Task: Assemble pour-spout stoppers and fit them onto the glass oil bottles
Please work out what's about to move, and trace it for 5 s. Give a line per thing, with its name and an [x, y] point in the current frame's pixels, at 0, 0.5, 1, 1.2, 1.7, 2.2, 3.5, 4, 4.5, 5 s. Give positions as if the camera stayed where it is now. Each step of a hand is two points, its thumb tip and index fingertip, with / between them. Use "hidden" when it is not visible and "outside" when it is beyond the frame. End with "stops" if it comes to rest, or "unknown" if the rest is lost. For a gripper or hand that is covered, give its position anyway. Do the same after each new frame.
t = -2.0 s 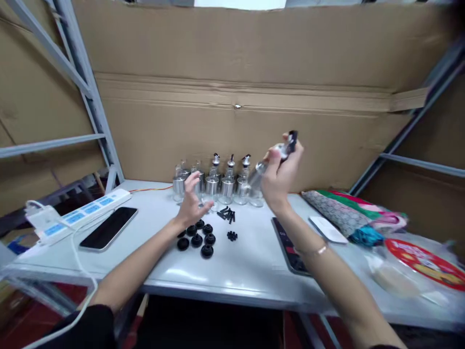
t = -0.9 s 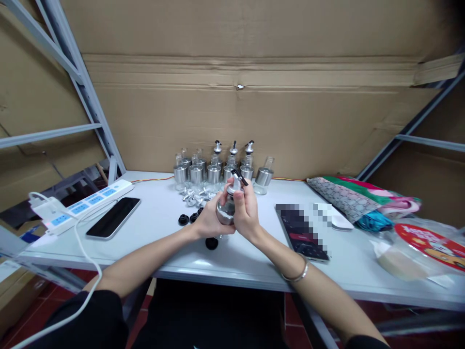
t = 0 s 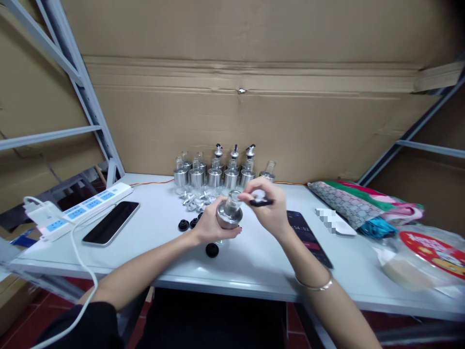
glass oil bottle with steel sleeve: [229, 216] [232, 203] [267, 187] [264, 186] [263, 180] stops
silver pour spout: [258, 197] [257, 188] hidden hidden hidden hidden [232, 221] [231, 222] [228, 226] [229, 225]
black spout lever: [262, 203] [260, 192] [281, 173] [276, 174] [271, 172] [269, 170] [228, 205] [229, 206] [225, 210] [224, 210]
left hand: [241, 230]/[232, 206] [226, 201]/[224, 185] [178, 178]/[168, 173] [183, 181]/[175, 174] [185, 183]/[174, 174] [192, 181]/[184, 166] [238, 230]/[221, 231] [232, 229]/[223, 230] [228, 236]/[217, 235] [228, 235]/[221, 235]
right hand: [238, 190]/[247, 192] [246, 186]/[246, 187] [276, 174]/[274, 173] [273, 175]/[271, 174] [264, 174]/[266, 166] [262, 165]/[259, 171] [228, 212]/[235, 212] [226, 215]/[234, 212] [218, 228]/[230, 219] [229, 221]/[234, 220]

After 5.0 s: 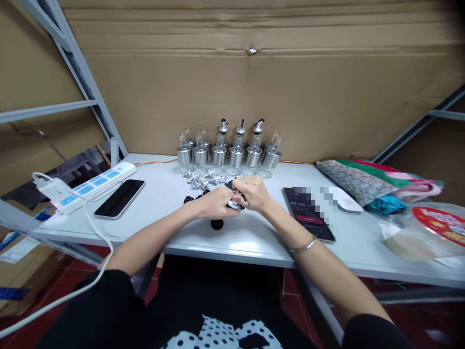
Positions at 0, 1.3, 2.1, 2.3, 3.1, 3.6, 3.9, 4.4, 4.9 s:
silver pour spout: [235, 201] [211, 175] [219, 182] [222, 182] [226, 179] [225, 178] stops
black spout lever: [230, 185] [246, 195] hidden hidden hidden hidden hidden hidden hidden
small black spout cap: hidden [212, 166] [225, 176] [228, 178] [231, 179] [233, 179] [236, 191] [238, 198] [239, 201]
left hand: [233, 210]/[226, 210] [214, 176]/[209, 179] [222, 190]/[219, 181] [223, 191]/[224, 184] [230, 183]/[227, 182] [227, 181]/[224, 179] stops
right hand: [235, 195]/[239, 196] [254, 193]/[248, 195] [228, 181]/[224, 180] [230, 179]/[226, 178] [230, 173]/[239, 190] [230, 181]/[233, 180] [236, 186]/[240, 192] [239, 197]/[241, 202] [239, 197]/[240, 203]

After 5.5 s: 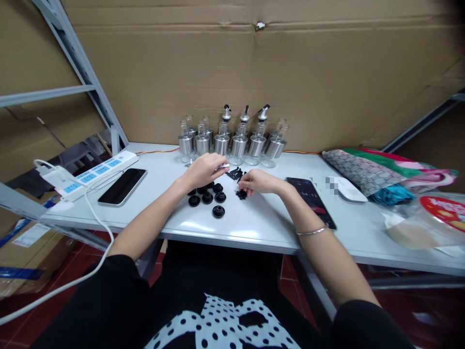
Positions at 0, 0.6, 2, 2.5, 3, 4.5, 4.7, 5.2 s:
silver pour spout: [225, 166] [216, 159] [226, 166] [222, 164] [217, 165] [213, 158] [213, 161] [213, 162]
round black stopper: hidden hidden [234, 166] [231, 165] [227, 167] [220, 158] [220, 161] [222, 162]
left hand: [228, 170]/[225, 168] [223, 159]/[219, 160] [232, 174]/[234, 162] [231, 173]/[231, 161] [223, 173]/[227, 164] [221, 168]/[221, 154] [221, 170]/[221, 158] [221, 169]/[220, 159]
right hand: [240, 186]/[242, 193] [234, 178]/[233, 185] [233, 160]/[233, 175] [230, 163]/[230, 173] [226, 173]/[226, 171] [223, 160]/[225, 158] [224, 165]/[225, 162] [226, 166]/[220, 164]

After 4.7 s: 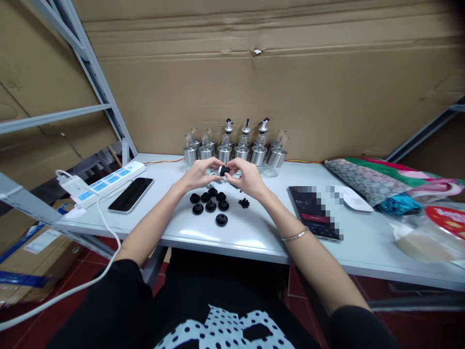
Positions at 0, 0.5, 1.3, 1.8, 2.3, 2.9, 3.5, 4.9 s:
round black stopper: [223, 171] [225, 171] [226, 169] [230, 164] [229, 182] [224, 188] [222, 191] hidden
left hand: [223, 179]/[223, 167] [224, 178]/[223, 168] [220, 169]/[221, 168] [214, 179]/[216, 172] [213, 177]/[216, 175] [214, 177]/[216, 176] [215, 178]/[217, 177] [213, 175]/[215, 175]
right hand: [226, 175]/[227, 171] [229, 175]/[223, 174] [232, 172]/[223, 171] [234, 168]/[225, 163] [235, 184]/[227, 184] [229, 187]/[220, 187] [230, 188]/[220, 190] [209, 234]/[201, 197]

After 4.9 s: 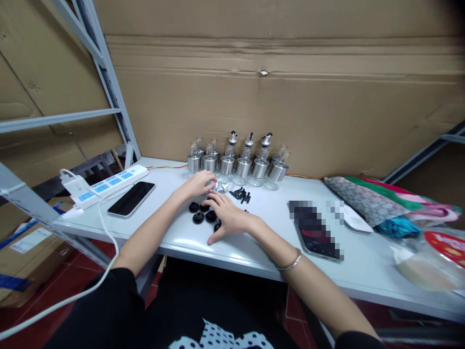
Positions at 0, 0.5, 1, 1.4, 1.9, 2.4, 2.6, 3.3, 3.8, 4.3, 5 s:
round black stopper: [218, 228] hidden hidden hidden [209, 225] stops
left hand: [215, 184]/[217, 184] [215, 183]/[217, 184] [215, 184]/[216, 185] [215, 184]/[216, 185] [216, 184]/[216, 183] [193, 199]/[193, 193] [186, 207]/[190, 201] [203, 206]/[199, 200] [212, 202]/[199, 201] [210, 199]/[207, 197] [208, 197]/[211, 198]
right hand: [208, 245]/[202, 205] [197, 220]/[198, 202] [193, 230]/[190, 208] [193, 221]/[191, 207] [212, 222]/[207, 189] [230, 200]/[223, 200] [226, 201]/[219, 200] [226, 225]/[220, 209] [206, 236]/[214, 208] [213, 233]/[210, 206] [220, 209]/[217, 203]

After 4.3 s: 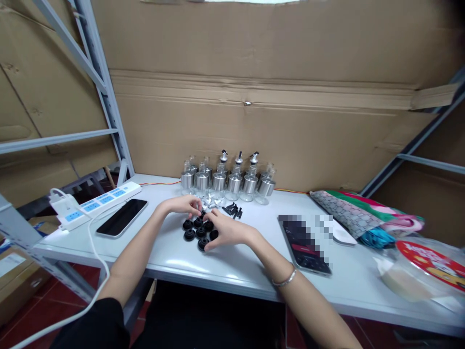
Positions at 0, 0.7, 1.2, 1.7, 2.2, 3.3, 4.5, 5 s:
glass oil bottle with pour spout: [252, 171] [252, 171] [252, 171] [252, 171] hidden [264, 148] [231, 211] [213, 232]
left hand: [203, 216]/[200, 213] [201, 214]/[204, 215] [202, 213]/[203, 214] [202, 213]/[203, 214] [206, 204]/[205, 208] [217, 178]/[217, 173] [245, 219]/[238, 207] [203, 223]/[228, 229]
right hand: [206, 251]/[203, 223] [213, 225]/[210, 220] [211, 246]/[213, 229] [205, 249]/[210, 231] [249, 162]/[247, 160] [277, 114]/[276, 116] [222, 172]/[228, 185] [230, 169]/[228, 185]

